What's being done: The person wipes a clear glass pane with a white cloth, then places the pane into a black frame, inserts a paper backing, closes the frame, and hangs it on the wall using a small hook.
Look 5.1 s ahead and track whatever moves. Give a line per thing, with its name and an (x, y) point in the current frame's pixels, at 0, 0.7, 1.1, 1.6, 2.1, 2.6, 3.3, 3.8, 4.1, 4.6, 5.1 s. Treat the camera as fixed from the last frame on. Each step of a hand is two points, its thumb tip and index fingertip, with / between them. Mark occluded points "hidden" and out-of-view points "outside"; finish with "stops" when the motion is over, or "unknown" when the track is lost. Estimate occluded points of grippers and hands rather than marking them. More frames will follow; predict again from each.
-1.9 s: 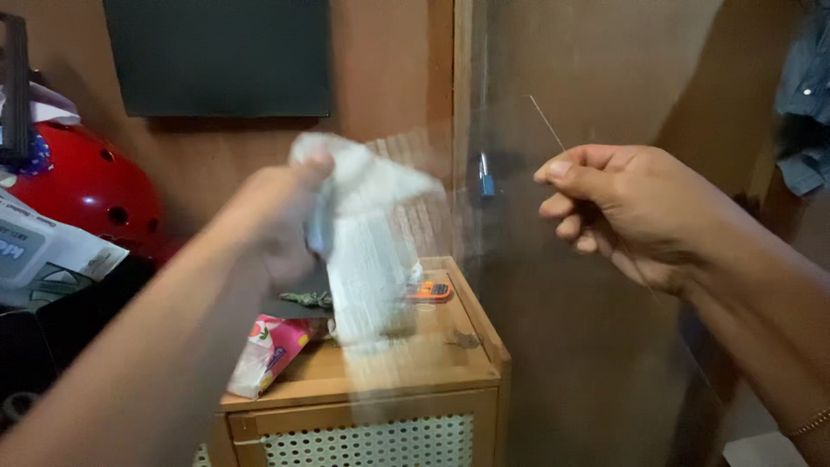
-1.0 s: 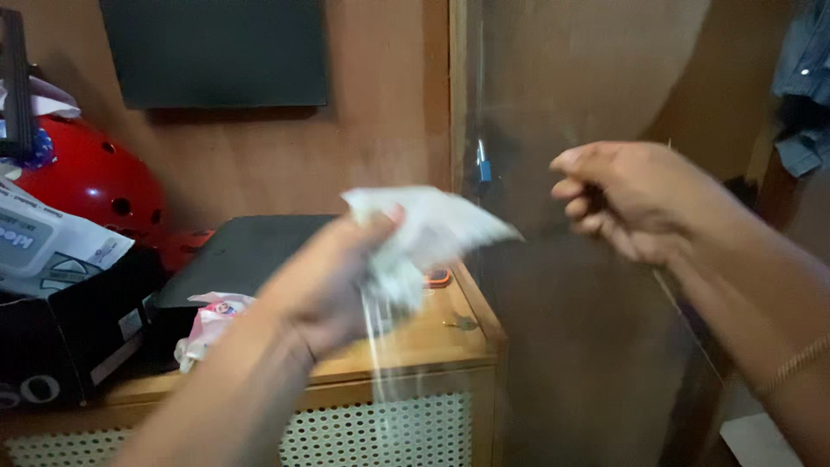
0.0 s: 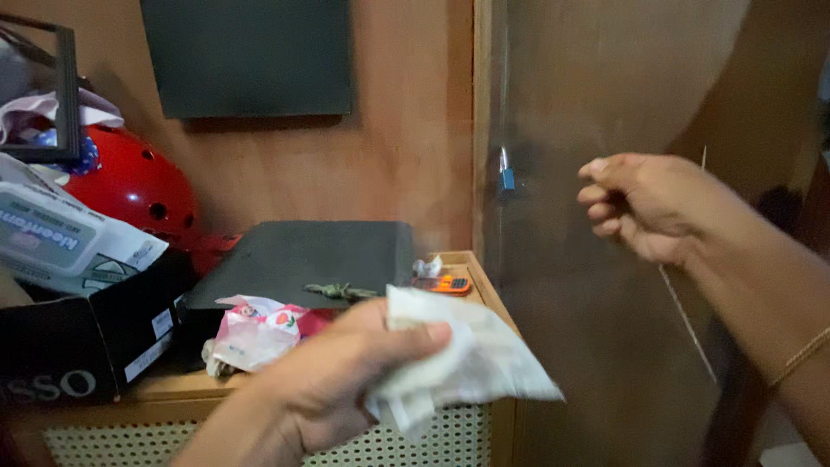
clear glass pane: (532, 266) (511, 281) (454, 271) (450, 282) (461, 307) (452, 299) (487, 272) (496, 268) (596, 227) (629, 240) (524, 233)
white wiping cloth: (460, 357) (447, 345) (372, 237) (278, 210) (489, 257) (469, 256) (408, 229) (518, 300) (537, 275) (444, 249) (426, 274)
left hand: (441, 331)/(473, 326) (417, 309)/(454, 298) (298, 186)/(397, 182) (278, 171)/(324, 188) (516, 319)/(498, 256) (493, 318)/(487, 253) (434, 304)/(431, 275) (579, 409)/(578, 344) (484, 321)/(505, 297) (448, 219)/(429, 224) (362, 152)/(366, 161)
right hand: (601, 167)/(590, 177) (564, 186)/(557, 196) (519, 212)/(526, 226) (515, 233)/(517, 244) (507, 218)/(493, 228) (515, 216)/(505, 223) (551, 170)/(539, 186) (568, 180)/(564, 188) (707, 152)/(698, 162) (741, 168)/(728, 181) (600, 159)/(588, 174)

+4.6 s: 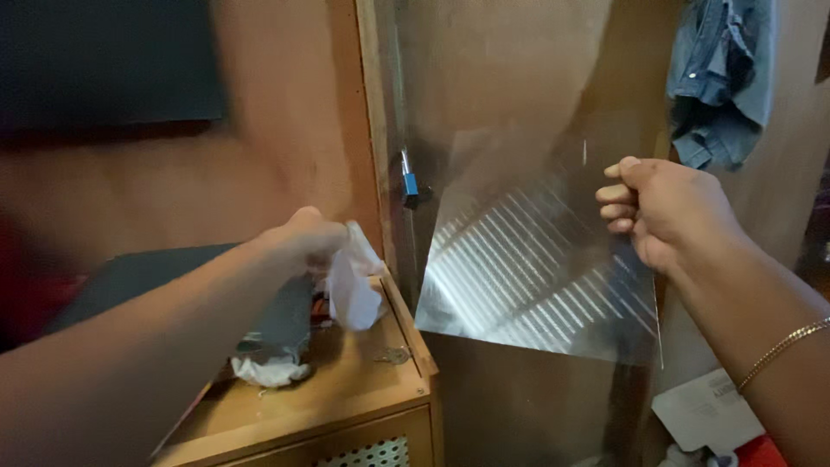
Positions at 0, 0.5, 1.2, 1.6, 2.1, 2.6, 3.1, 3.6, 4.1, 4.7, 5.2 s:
clear glass pane: (538, 240) (436, 244) (300, 270) (294, 265) (338, 249) (452, 204) (445, 240) (415, 281) (396, 302) (389, 309) (360, 342)
white wiping cloth: (350, 275) (315, 312) stops
black picture frame: hidden hidden outside outside outside outside outside (120, 344) (171, 373) (184, 358) (237, 373)
left hand: (357, 235)/(337, 242) (237, 170)/(246, 179) outside outside outside outside/(44, 119) (154, 266)/(226, 284) (157, 328)/(232, 340) (160, 357)/(241, 359) (156, 360)/(243, 362) (177, 399)/(249, 405)
right hand: (628, 163)/(619, 176) (502, 162)/(493, 178) (362, 173)/(352, 192) (348, 171)/(339, 189) (397, 161)/(388, 178) (534, 132)/(516, 148) (520, 151)/(508, 166) (458, 176)/(453, 189) (432, 202)/(435, 209) (423, 205)/(426, 215) (409, 217)/(421, 232)

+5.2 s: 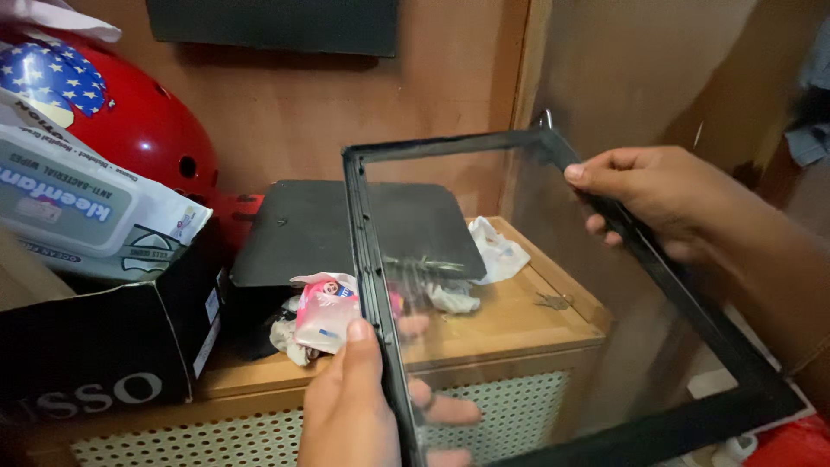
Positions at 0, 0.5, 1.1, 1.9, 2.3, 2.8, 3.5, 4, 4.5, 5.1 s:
clear glass pane: (525, 285) (503, 302) (509, 293) (508, 284) (515, 277) (517, 275) (504, 268) (501, 267) (520, 319) (493, 374)
black picture frame: (525, 292) (503, 308) (502, 293) (505, 284) (511, 277) (514, 275) (500, 272) (499, 271) (520, 319) (493, 374)
left hand: (357, 316)/(408, 332) (334, 226)/(366, 258) (312, 142)/(388, 163) (308, 140)/(369, 163) (313, 134)/(378, 155) (318, 131)/(378, 151) (323, 116)/(372, 130) (341, 130)/(375, 141) (347, 161)/(406, 185) (344, 238)/(381, 263)
right hand: (574, 173)/(575, 190) (565, 193)/(560, 208) (571, 177)/(567, 197) (582, 178)/(568, 205) (582, 167)/(569, 188) (586, 168)/(575, 198) (571, 162)/(566, 190) (570, 147)/(568, 172) (549, 177)/(554, 212) (546, 242)/(565, 283)

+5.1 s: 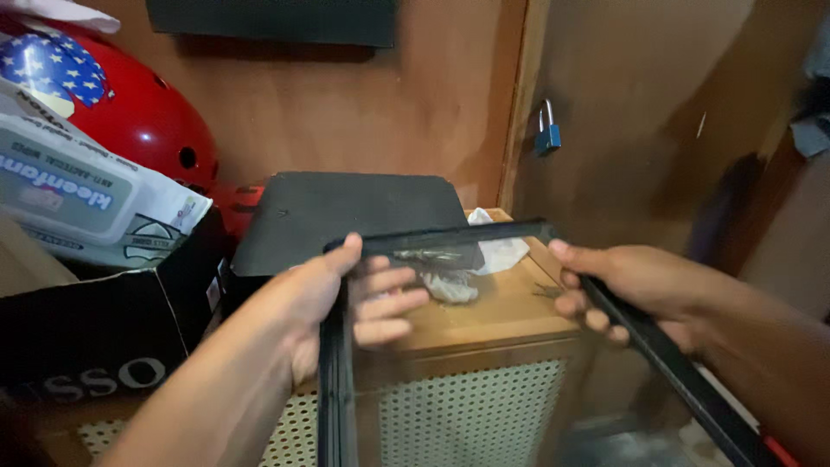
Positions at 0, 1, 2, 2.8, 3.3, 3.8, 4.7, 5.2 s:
clear glass pane: (499, 376) (490, 278) (455, 251) (461, 229) (450, 201) (403, 200) (344, 154) (348, 162)
black picture frame: (499, 376) (490, 284) (459, 258) (463, 233) (450, 206) (403, 202) (344, 161) (349, 166)
black backing board with cord: (353, 218) (353, 218) (353, 218) (353, 218) (353, 218) (356, 237) (459, 165) (625, 132)
left hand: (348, 237)/(386, 263) (372, 279)/(382, 270) (351, 242)/(359, 239) (355, 244)/(367, 263) (361, 278)/(351, 240) (311, 268)/(300, 232) (242, 240)/(242, 215) (261, 223)/(260, 193)
right hand: (553, 242)/(573, 283) (560, 170)/(542, 193) (599, 266)/(577, 222) (590, 248)/(573, 224) (565, 225)/(554, 196) (514, 234)/(503, 253) (592, 191)/(589, 190) (748, 190)/(738, 192)

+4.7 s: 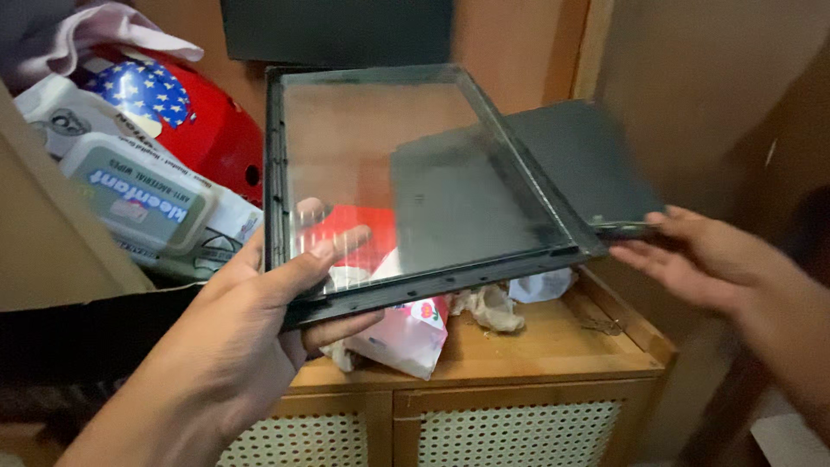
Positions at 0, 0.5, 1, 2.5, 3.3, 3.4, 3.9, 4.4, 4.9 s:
clear glass pane: (409, 175) (416, 183) (429, 205) (404, 285) (404, 290) (401, 289) (401, 293) (403, 290) (391, 288)
black picture frame: (409, 182) (416, 187) (429, 209) (404, 288) (404, 294) (401, 291) (401, 295) (403, 294) (391, 292)
black backing board with cord: (519, 188) (695, 158) (737, 104) (611, 258) (581, 288) (571, 288) (622, 263) (599, 280) (562, 295)
left hand: (313, 254)/(311, 229) (334, 239)/(328, 209) (354, 261)/(356, 235) (365, 333)/(352, 323) (347, 335)/(323, 359) (349, 328)/(340, 363) (355, 335)/(344, 352) (357, 340)/(341, 352) (351, 325)/(348, 337)
right hand: (656, 218)/(652, 217) outside/(827, 226) outside (741, 321)/(706, 324) (698, 330)/(684, 394) (668, 341)/(670, 384) (717, 321)/(676, 336) (615, 343)/(586, 379) (544, 352)/(530, 406)

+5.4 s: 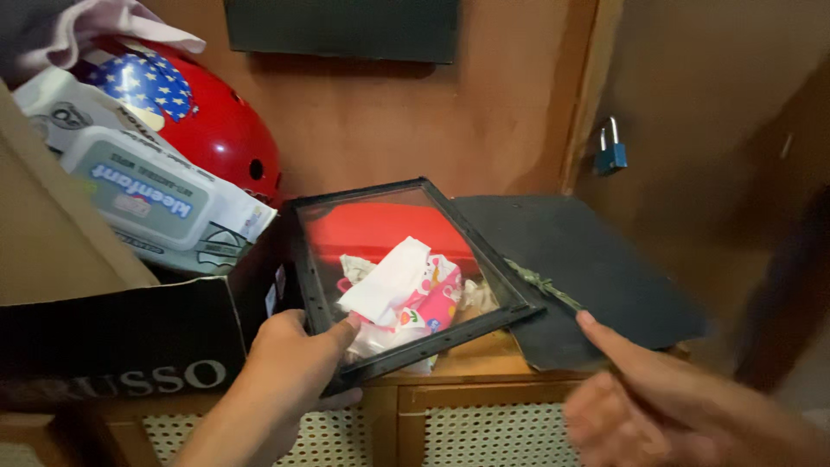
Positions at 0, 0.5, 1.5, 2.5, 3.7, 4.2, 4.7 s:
clear glass pane: (398, 272) (405, 303) (405, 303) (405, 303) hidden hidden hidden
black picture frame: (398, 276) (411, 342) stops
black backing board with cord: (577, 279) (577, 279) (577, 279) (577, 279) (577, 279) (569, 286) (594, 268)
beige paper sheet: (54, 221) (54, 221) (313, 102) (393, 271) (384, 272) (399, 273) (398, 273)
left hand: (356, 317)/(349, 334) (312, 316)/(308, 345) (182, 62)/(217, 73) (350, 237)/(312, 207) (416, 304)/(363, 255) (417, 306)/(369, 248) (414, 308)/(369, 251)
right hand: (570, 315)/(605, 391) (272, 191)/(282, 194) (472, 103)/(454, 97) (477, 284)/(494, 264) (451, 288)/(458, 255) (598, 263)/(648, 234) (652, 239)/(671, 252)

